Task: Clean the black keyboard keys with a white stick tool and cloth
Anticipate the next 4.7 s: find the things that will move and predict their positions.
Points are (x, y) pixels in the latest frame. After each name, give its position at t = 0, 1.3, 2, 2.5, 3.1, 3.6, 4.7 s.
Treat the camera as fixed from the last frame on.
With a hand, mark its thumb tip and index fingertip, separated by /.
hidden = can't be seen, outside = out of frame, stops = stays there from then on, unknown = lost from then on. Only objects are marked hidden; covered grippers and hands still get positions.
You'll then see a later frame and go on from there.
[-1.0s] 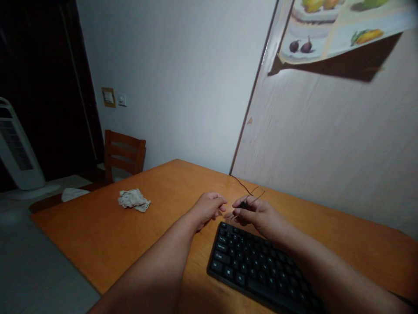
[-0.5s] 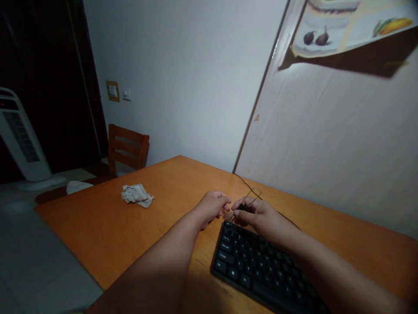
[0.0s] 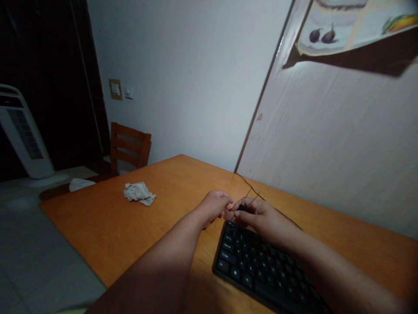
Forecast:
right hand: (232, 212)/(233, 214) (228, 213)/(231, 216) (235, 215)/(233, 211) (233, 216)/(235, 214) (237, 217)/(238, 217) stops

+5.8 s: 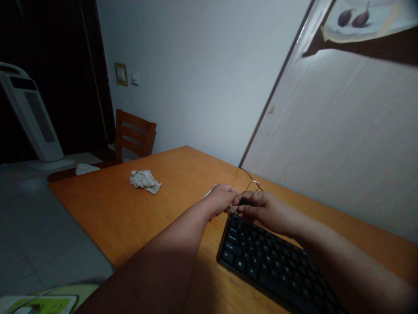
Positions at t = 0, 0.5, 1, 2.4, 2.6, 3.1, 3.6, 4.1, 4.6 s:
wire keycap puller with black handle: (244, 201) (242, 202) (243, 202) (243, 202) (244, 200) (244, 200) (246, 201) (244, 200) (251, 198)
right hand: (237, 212)/(233, 209) (234, 212)/(229, 212) (233, 210)/(234, 213) (233, 207)/(233, 215) (234, 203)/(236, 213) (233, 205)/(233, 210) (229, 206)/(233, 210) (230, 206)/(234, 212) (236, 200)/(239, 213)

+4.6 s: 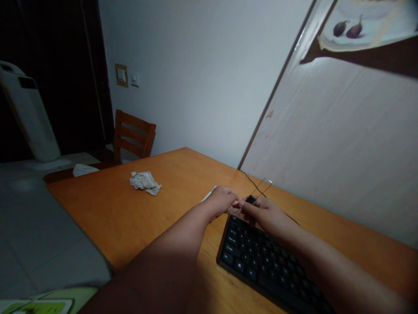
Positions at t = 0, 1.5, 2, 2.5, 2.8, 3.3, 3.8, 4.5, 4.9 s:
wire keycap puller with black handle: (251, 201) (243, 204) (244, 205) (245, 207) (243, 206) (244, 205) (244, 205) (244, 209) (250, 205)
left hand: (237, 200)/(238, 203) (261, 186)/(258, 195) (261, 188)/(259, 197) (257, 182)/(260, 195) (259, 183)/(260, 196) (234, 174)/(239, 187) (234, 194)/(236, 201) (233, 211)/(234, 215) (227, 222)/(234, 221)
right hand: (236, 203)/(239, 215) (232, 212)/(237, 221) (233, 213)/(233, 218) (232, 212)/(233, 220) (232, 213)/(231, 219) (232, 212)/(231, 218) (233, 214)/(227, 217) (233, 216)/(228, 221) (238, 213)/(237, 222)

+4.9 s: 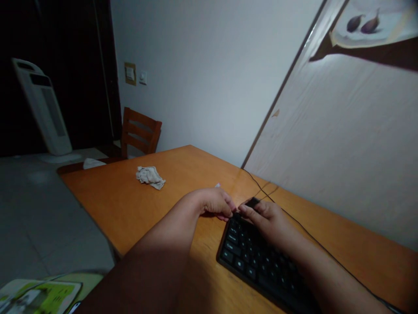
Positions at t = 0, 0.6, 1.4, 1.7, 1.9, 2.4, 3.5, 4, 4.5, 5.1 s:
wire keycap puller with black handle: (252, 202) (271, 188) (252, 180) (247, 178) (244, 177) (237, 190) (238, 186) (238, 183) (237, 185) (258, 177)
small black keycap: (235, 214) (252, 199) (234, 195) (229, 194) (229, 194) (229, 195) (229, 192) (229, 190) stops
left hand: (229, 218)/(235, 217) (229, 198)/(225, 201) (219, 185)/(218, 189) (215, 187)/(216, 190) (213, 186)/(214, 187) (219, 187)/(223, 187) (221, 190)/(224, 191) (221, 190)/(224, 192) (216, 183)/(219, 184) (209, 187)/(209, 184)
right hand: (240, 209)/(238, 219) (257, 189)/(257, 201) unknown

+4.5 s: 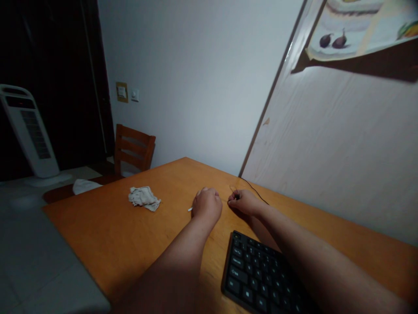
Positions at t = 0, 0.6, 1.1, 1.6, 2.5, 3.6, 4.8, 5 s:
wire keycap puller with black handle: (236, 196) (256, 188) (335, 213) (392, 217) (344, 221) (359, 216) (274, 226) (269, 224)
left hand: (214, 197)/(218, 198) (207, 202)/(207, 199) (207, 205)/(207, 203) (209, 206)/(208, 206) (222, 203)/(223, 206) (238, 225)/(241, 227) (240, 227)/(241, 230) (240, 228)/(240, 230)
right hand: (230, 204)/(231, 204) (251, 195)/(250, 194) (313, 205)/(293, 209) (358, 208)/(341, 214) (325, 218)/(316, 218) (340, 212)/(328, 216) (264, 232)/(260, 229) (262, 231)/(258, 229)

